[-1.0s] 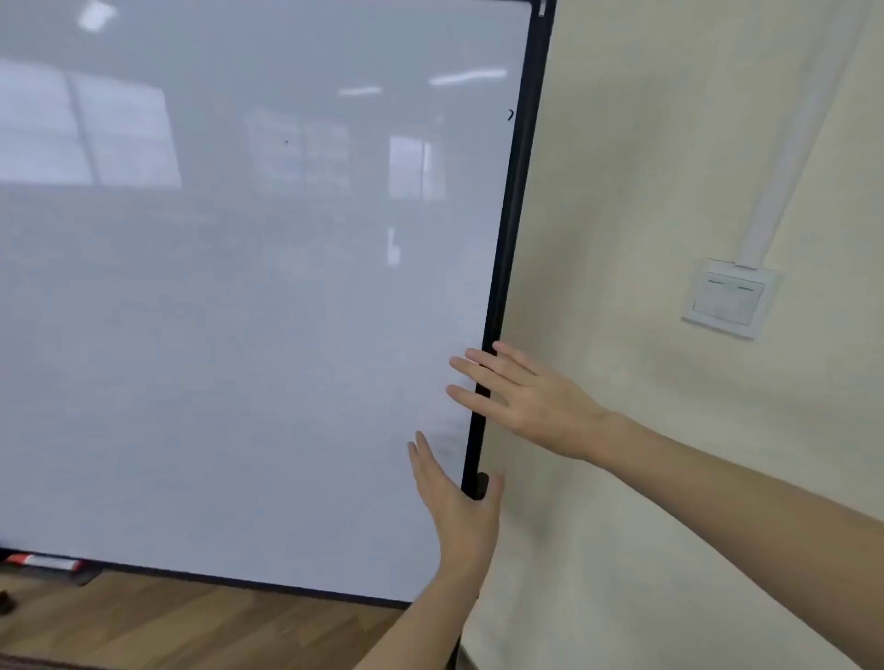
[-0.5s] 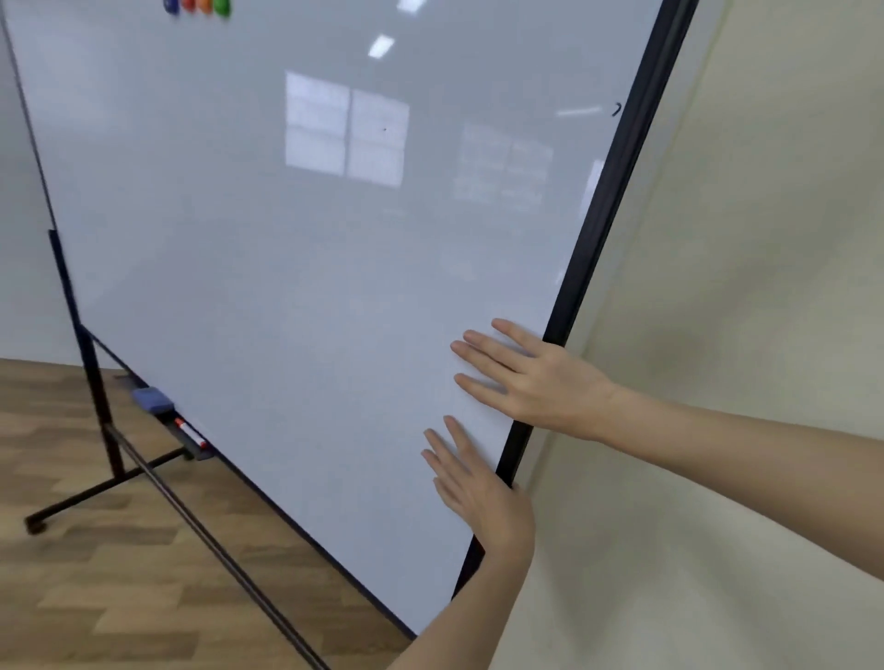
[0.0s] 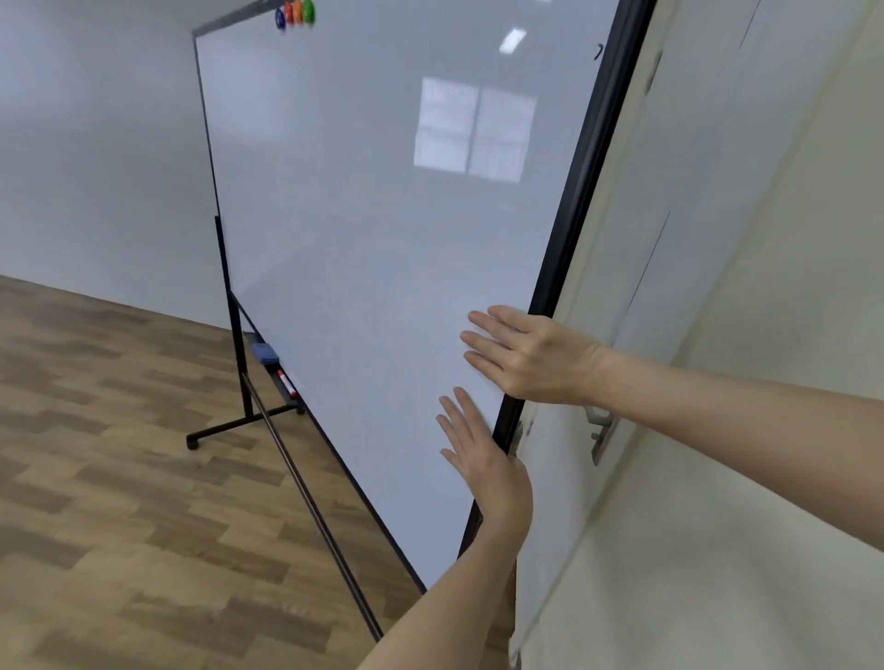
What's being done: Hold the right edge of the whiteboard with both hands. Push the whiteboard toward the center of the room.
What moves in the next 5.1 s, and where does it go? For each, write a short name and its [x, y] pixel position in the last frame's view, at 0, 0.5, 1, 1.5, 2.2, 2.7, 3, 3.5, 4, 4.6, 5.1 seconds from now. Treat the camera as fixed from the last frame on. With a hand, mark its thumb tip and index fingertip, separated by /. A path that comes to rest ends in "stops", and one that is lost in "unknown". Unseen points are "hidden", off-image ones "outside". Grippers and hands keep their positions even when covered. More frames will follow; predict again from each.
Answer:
black-framed rolling whiteboard: [380, 256] [381, 228] [372, 211] [364, 190] [308, 168] [266, 159] [242, 155] [205, 144] [158, 133] [110, 123] [70, 115]
left hand: [485, 479]/[453, 391] [475, 406]/[445, 345] [449, 352]/[427, 301] [431, 304]/[414, 262] [369, 258]/[351, 227] [325, 239]/[307, 209] [299, 227]/[282, 200] [260, 213]/[243, 183] [216, 196]/[199, 173] [169, 183]/[150, 159] [129, 170]/[110, 148]
right hand: [491, 345]/[487, 346] [475, 302]/[473, 306] [449, 264]/[452, 269] [430, 232]/[436, 241] [369, 197]/[376, 207] [325, 181]/[331, 189] [299, 172]/[305, 182] [258, 156]/[264, 166] [212, 147]/[219, 156] [164, 135]/[169, 144] [123, 127]/[129, 135]

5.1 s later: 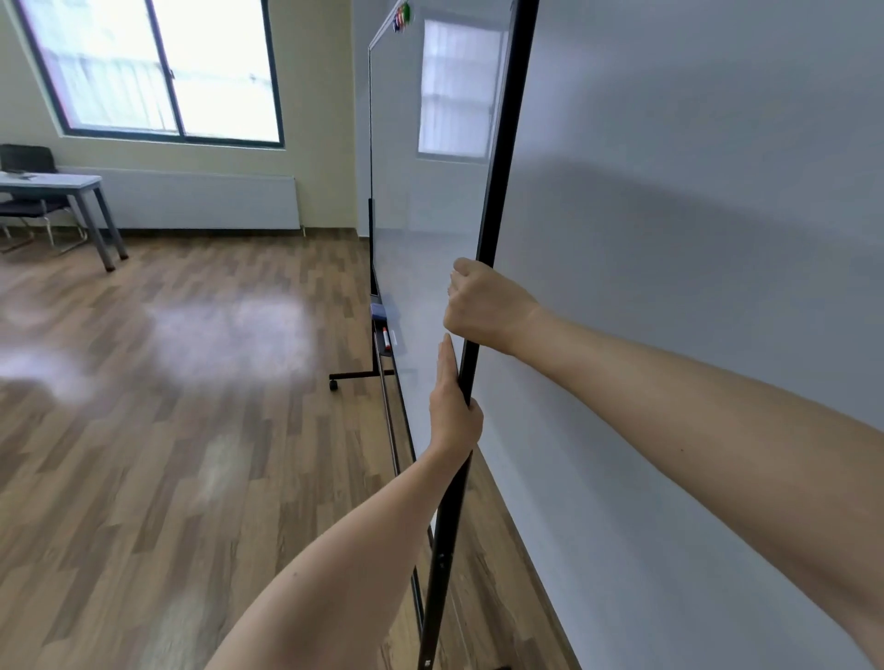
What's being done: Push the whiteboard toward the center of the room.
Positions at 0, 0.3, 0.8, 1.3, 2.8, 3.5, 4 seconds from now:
black-framed rolling whiteboard: [428, 221] [412, 199] [390, 170] [382, 159] [354, 133] [352, 128] [349, 126]
left hand: [456, 414]/[445, 337] [444, 345]/[431, 285] [417, 282]/[408, 239] [398, 251]/[392, 212] [369, 196]/[364, 166] [362, 182]/[358, 161] [360, 180]/[356, 157]
right hand: [494, 294]/[495, 327] [470, 244]/[468, 271] [432, 202]/[432, 221] [412, 187]/[409, 196] [374, 151]/[374, 159] [366, 145]/[366, 150] [367, 144]/[368, 152]

